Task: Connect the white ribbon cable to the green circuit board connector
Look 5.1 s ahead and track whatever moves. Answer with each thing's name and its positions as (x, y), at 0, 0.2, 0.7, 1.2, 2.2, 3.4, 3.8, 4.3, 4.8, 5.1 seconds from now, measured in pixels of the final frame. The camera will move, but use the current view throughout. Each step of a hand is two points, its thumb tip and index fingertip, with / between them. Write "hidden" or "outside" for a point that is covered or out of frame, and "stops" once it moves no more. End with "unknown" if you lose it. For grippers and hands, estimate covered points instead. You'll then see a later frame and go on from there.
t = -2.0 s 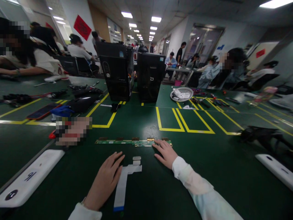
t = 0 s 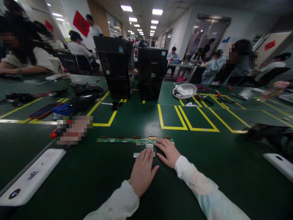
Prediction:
white ribbon cable with blue tip: (137, 155) (137, 155) (137, 155) (136, 154) (140, 161) (175, 169) (202, 173) (202, 149) (206, 132) (207, 128)
long green circuit board: (136, 141) (136, 141) (136, 141) (136, 141) (136, 141) (172, 147) (206, 155) (215, 145) (218, 131) (222, 129)
left hand: (157, 165)/(154, 151) (157, 164)/(154, 151) (156, 162)/(154, 151) (155, 160)/(155, 149) (118, 162)/(120, 150) stops
right hand: (158, 153)/(154, 144) (158, 154)/(154, 144) (158, 155)/(154, 144) (157, 154)/(154, 143) (158, 154)/(154, 143) (189, 167)/(181, 160) (219, 181)/(211, 169) (216, 159)/(214, 152) (216, 139)/(217, 137) (218, 134)/(219, 134)

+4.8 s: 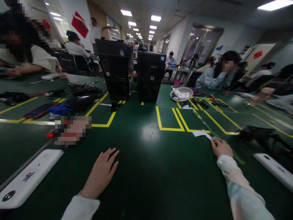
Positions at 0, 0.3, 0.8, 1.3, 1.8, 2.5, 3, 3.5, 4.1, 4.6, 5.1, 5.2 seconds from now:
white ribbon cable with blue tip: (201, 133) (203, 129) (204, 129) (204, 129) (205, 130) (186, 131) (134, 165) (127, 179) stops
long green circuit board: (213, 133) (216, 130) (217, 130) (218, 131) (219, 132) (219, 132) (219, 132) (219, 132) (219, 131) (218, 131) (211, 138) (207, 139)
right hand: (211, 140)/(212, 138) (212, 135)/(214, 135) (211, 135)/(214, 135) (212, 135)/(215, 135) (212, 135)/(215, 135) (193, 136)/(193, 132) (149, 163)/(143, 154) (149, 170)/(142, 155) (212, 136)/(216, 135) (212, 136)/(219, 135) (210, 148)/(213, 144) (210, 151)/(211, 146)

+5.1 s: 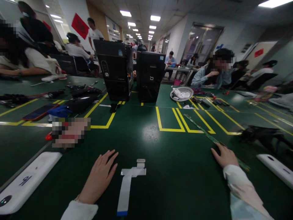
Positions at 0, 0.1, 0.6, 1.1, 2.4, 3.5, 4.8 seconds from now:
white ribbon cable with blue tip: (126, 181) (126, 181) (126, 181) (126, 181) (126, 181) (145, 165) (135, 158)
long green circuit board: (212, 139) (208, 140) (197, 145) (191, 145) (134, 143) stops
left hand: (116, 165)/(117, 153) (115, 166)/(117, 154) (116, 166)/(117, 153) (116, 166)/(117, 154) (116, 166)/(117, 153) (146, 175)/(148, 160) (152, 166)/(153, 153)
right hand: (211, 149)/(214, 144) (211, 152)/(213, 146) (217, 160)/(215, 154) (216, 156)/(217, 150) (162, 152)/(160, 143) (156, 152)/(152, 145) (156, 153)/(151, 145)

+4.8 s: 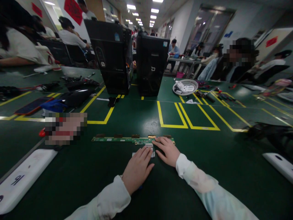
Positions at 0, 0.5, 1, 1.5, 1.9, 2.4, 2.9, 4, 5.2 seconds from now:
white ribbon cable with blue tip: (135, 155) (135, 154) (139, 162) (138, 161) (138, 161) (148, 164) (183, 160) (214, 133) (206, 131)
long green circuit board: (134, 140) (134, 140) (134, 140) (134, 140) (134, 140) (142, 142) (187, 143) (229, 135) (231, 135)
left hand: (153, 164)/(153, 151) (153, 163)/(154, 150) (141, 158)/(145, 148) (115, 165)/(119, 152) stops
right hand: (157, 151)/(152, 142) (157, 150)/(152, 142) (157, 150)/(152, 142) (156, 152)/(151, 143) (150, 163)/(145, 148) (159, 165)/(154, 152) (196, 167)/(192, 154) (222, 139)/(227, 140) (213, 136)/(215, 134)

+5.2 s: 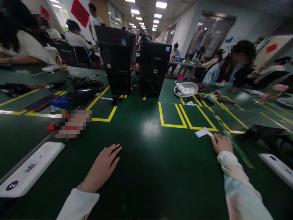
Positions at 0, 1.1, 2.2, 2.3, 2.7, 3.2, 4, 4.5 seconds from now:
white ribbon cable with blue tip: (204, 131) (119, 174) (116, 176) stops
long green circuit board: (228, 135) (228, 135) (228, 135) (228, 135) (228, 134) (219, 142) (210, 150) (191, 149)
left hand: (118, 159)/(121, 147) (110, 156)/(113, 144) stops
right hand: (211, 136)/(213, 134) (133, 175)/(128, 158) (201, 132)/(201, 128) (206, 133)/(207, 129) (221, 136)/(230, 137) (218, 149)/(223, 146) (236, 170)/(244, 167) (216, 153)/(220, 149)

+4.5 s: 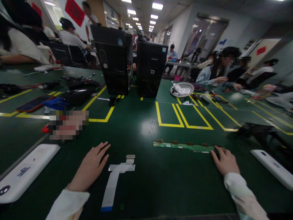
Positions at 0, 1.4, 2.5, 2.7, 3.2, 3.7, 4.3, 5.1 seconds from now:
white ribbon cable with blue tip: (114, 176) (114, 176) (129, 168) (133, 166) (129, 154) stops
long green circuit board: (188, 147) (124, 141) (128, 140) stops
left hand: (108, 156)/(109, 145) (94, 150)/(91, 147) (123, 170)/(130, 160) (129, 175)/(136, 162) (145, 167)/(148, 153) (149, 164)/(149, 151) (150, 164)/(148, 150) (150, 162)/(148, 149)
right hand: (212, 151)/(215, 147) (153, 147)/(152, 139) (154, 153)/(148, 144) stops

